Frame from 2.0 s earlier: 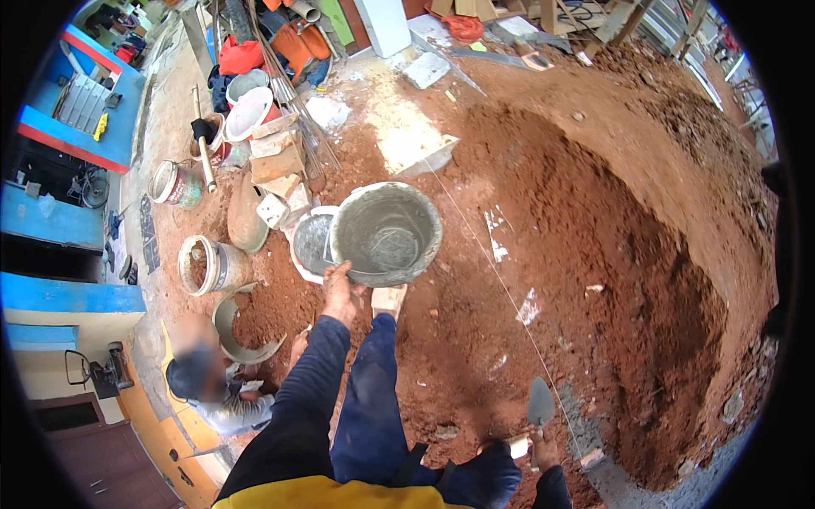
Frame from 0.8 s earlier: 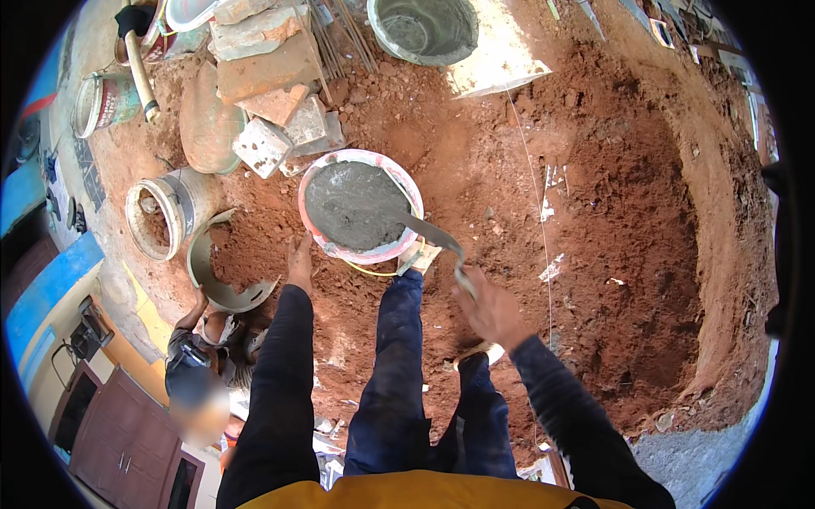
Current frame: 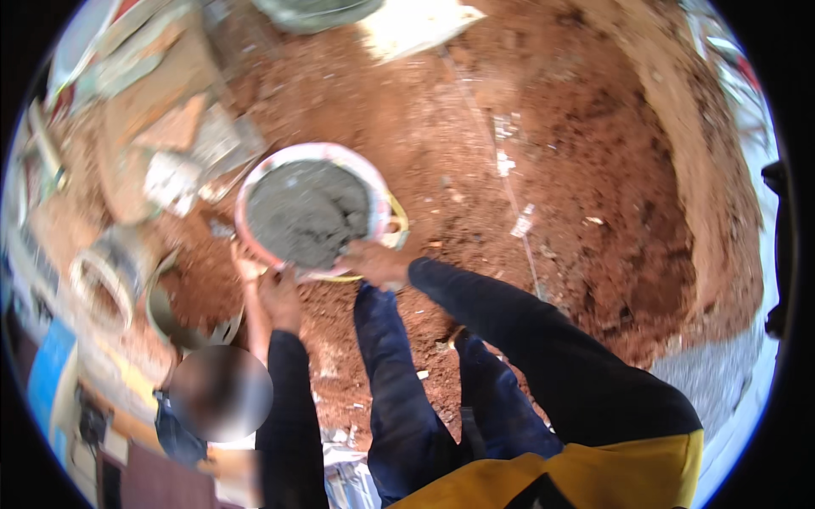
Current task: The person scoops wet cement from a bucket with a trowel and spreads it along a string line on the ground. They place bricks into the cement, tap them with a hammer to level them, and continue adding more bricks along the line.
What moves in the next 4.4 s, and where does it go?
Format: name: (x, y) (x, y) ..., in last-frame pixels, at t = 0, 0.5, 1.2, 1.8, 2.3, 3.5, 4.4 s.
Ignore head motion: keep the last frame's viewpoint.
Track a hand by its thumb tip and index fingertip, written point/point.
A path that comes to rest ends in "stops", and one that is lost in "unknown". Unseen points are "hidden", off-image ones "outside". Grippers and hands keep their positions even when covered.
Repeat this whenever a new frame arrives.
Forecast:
masonry trowel: (334, 242) (334, 244) (354, 265) (586, 319) (581, 340) (502, 327) (522, 380)
full orange brick: (163, 84) (163, 84) hidden hidden hidden (156, 90) (632, 388)
left hand: (290, 266)/(287, 263) (286, 266)/(286, 271) (242, 292)/(237, 283) (299, 329)/(289, 329) (326, 341)/(314, 331) (134, 111)/(129, 128) (447, 274)/(411, 228)
right hand: (337, 268)/(341, 257) (352, 267)/(362, 254) (396, 315)/(384, 296) (584, 350)/(579, 348) (566, 358)/(569, 358) (505, 359)/(504, 364) (503, 398)/(503, 396)

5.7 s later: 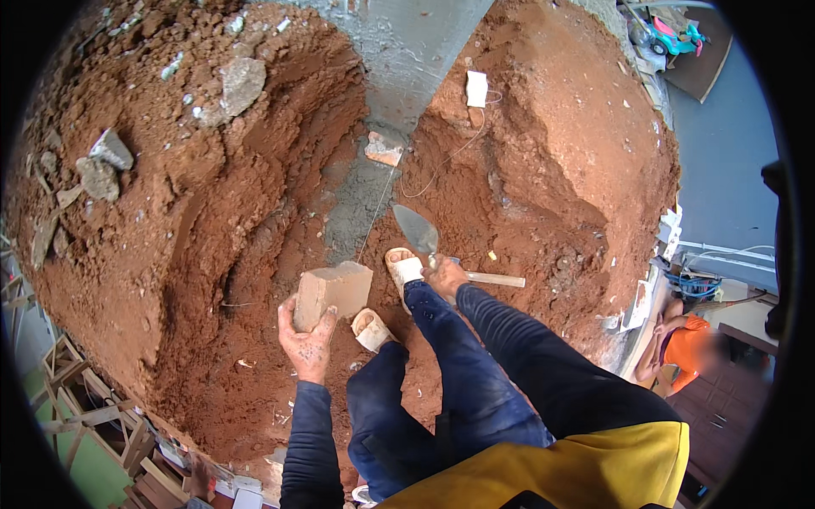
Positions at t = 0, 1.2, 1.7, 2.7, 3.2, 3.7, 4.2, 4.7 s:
full orange brick: (334, 294) (354, 173) (359, 175) stops
left hand: (332, 310)/(303, 296) (338, 167)/(326, 165) (336, 164)/(333, 163) (342, 169)/(337, 169) (344, 174)/(339, 175) (352, 179)/(341, 177) (354, 180)/(332, 174) (392, 147)/(388, 143)
right hand: (421, 272)/(434, 264) (379, 176)/(377, 163) (381, 177)/(382, 166) (398, 169)/(391, 158) (395, 167)/(397, 173) (397, 161)/(396, 166) (410, 177)/(411, 176) (475, 278)/(482, 271)

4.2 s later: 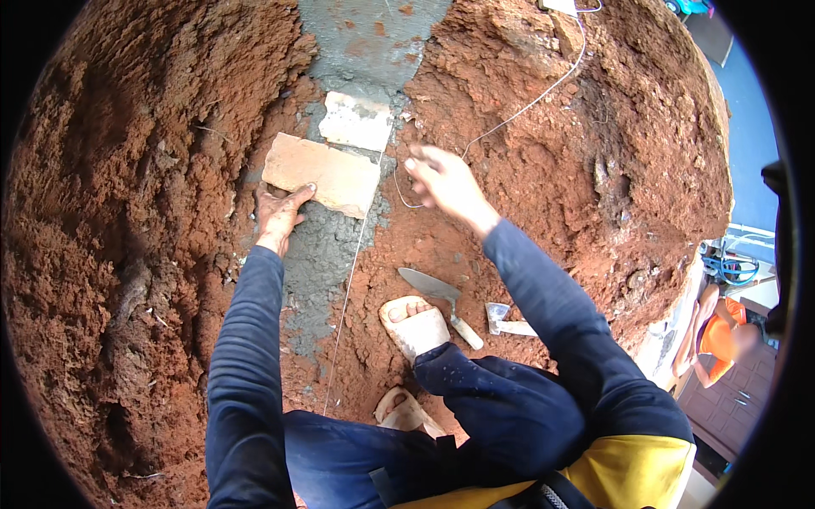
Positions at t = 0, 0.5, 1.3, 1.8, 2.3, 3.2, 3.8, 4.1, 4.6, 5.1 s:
wooden-handled hatchet hammer: (511, 324) (511, 324) (511, 324) (511, 324) (511, 324) (513, 345) (462, 279) (416, 230) (387, 227) (439, 239)
left hand: (310, 186)/(274, 180) (373, 117)/(363, 111) (387, 103)/(372, 103) (387, 102)/(371, 104) (385, 101)/(373, 98) (319, 220)/(294, 206) (315, 183)/(263, 158) (317, 183)/(264, 161) (319, 183)/(266, 165) (375, 252)/(364, 250)
right hand: (414, 169)/(413, 166) (529, 325)/(538, 314) (546, 334)/(558, 329) (545, 332)/(555, 328) (535, 331)/(547, 331) (519, 351)/(521, 330) (469, 296)/(474, 264) (438, 261)/(443, 220) (413, 245)/(421, 221) (444, 254)/(448, 246)

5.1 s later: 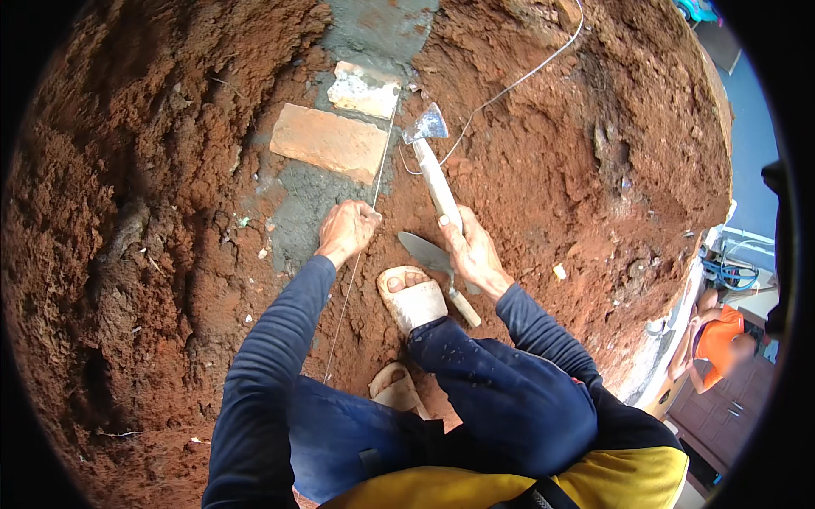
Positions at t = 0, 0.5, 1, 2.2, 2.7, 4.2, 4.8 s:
wooden-handled hatchet hammer: (441, 191) (437, 192) (394, 167) (391, 167) (390, 175) (481, 239) (486, 236)
left hand: (375, 219)/(364, 218) (310, 148)/(272, 119) (319, 150)/(273, 124) (325, 152)/(281, 128) (324, 154)/(279, 128) (385, 93)/(392, 78) (398, 83)/(390, 74)
right hand: (445, 220)/(449, 215) (444, 219)/(450, 208) (412, 200)/(430, 195) (406, 195)/(426, 195) (405, 205)/(424, 203) (487, 275)/(495, 286) (495, 274)/(505, 283)

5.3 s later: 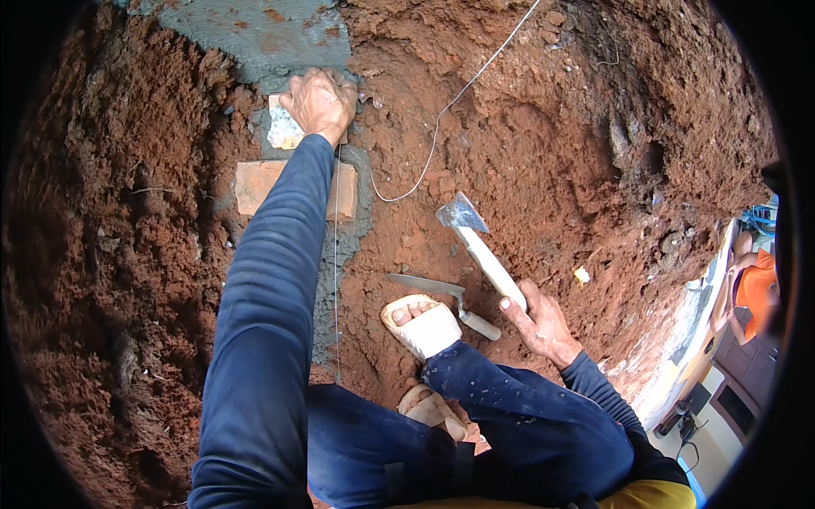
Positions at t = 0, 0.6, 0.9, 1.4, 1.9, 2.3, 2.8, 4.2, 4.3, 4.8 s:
wooden-handled hatchet hammer: (488, 261) (436, 255) (405, 264) (395, 232) (374, 210) (320, 190) (470, 245) hidden hidden hidden
left hand: (348, 90)/(339, 88) (317, 102)/(297, 93) (302, 179)/(233, 159) (305, 176)/(241, 154) (304, 173)/(242, 153) (259, 182)/(245, 178) (249, 256)/(239, 237) outside outside outside
right hand: (502, 303)/(518, 303) (448, 289)/(442, 298) (407, 269)/(396, 288) (397, 261)/(415, 259) (393, 248)/(416, 234) (347, 225)/(371, 203) (474, 281)/(487, 269) (482, 474)/(485, 450) (442, 493)/(444, 475) outside

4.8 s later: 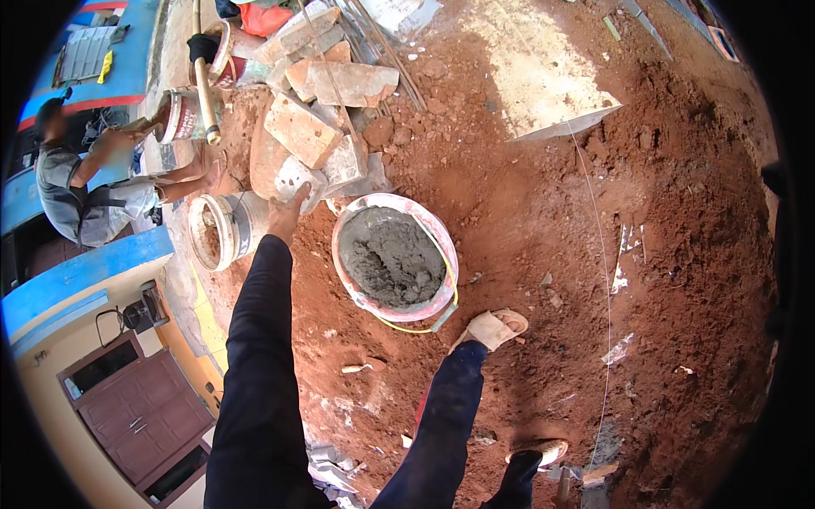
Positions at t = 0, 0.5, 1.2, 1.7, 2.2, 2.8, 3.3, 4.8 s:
wooden-handled hatchet hammer: hidden (547, 506) outside (571, 499) (554, 482) (577, 485) (584, 472) (585, 466)
square white brick piece: (298, 179) (289, 254) outside (609, 476) (604, 449) stops
left hand: (305, 188)/(282, 188) (255, 246)/(275, 238) outside (617, 479)/(623, 464) (613, 453)/(618, 439) (607, 455)/(615, 439) (605, 453)/(614, 437) (601, 452)/(612, 443)
right hand: (573, 469)/(572, 469) outside outside (572, 502)/(568, 495) (554, 483)/(552, 479) (574, 485)/(572, 484) (577, 474)/(576, 474) (576, 469)/(575, 469)

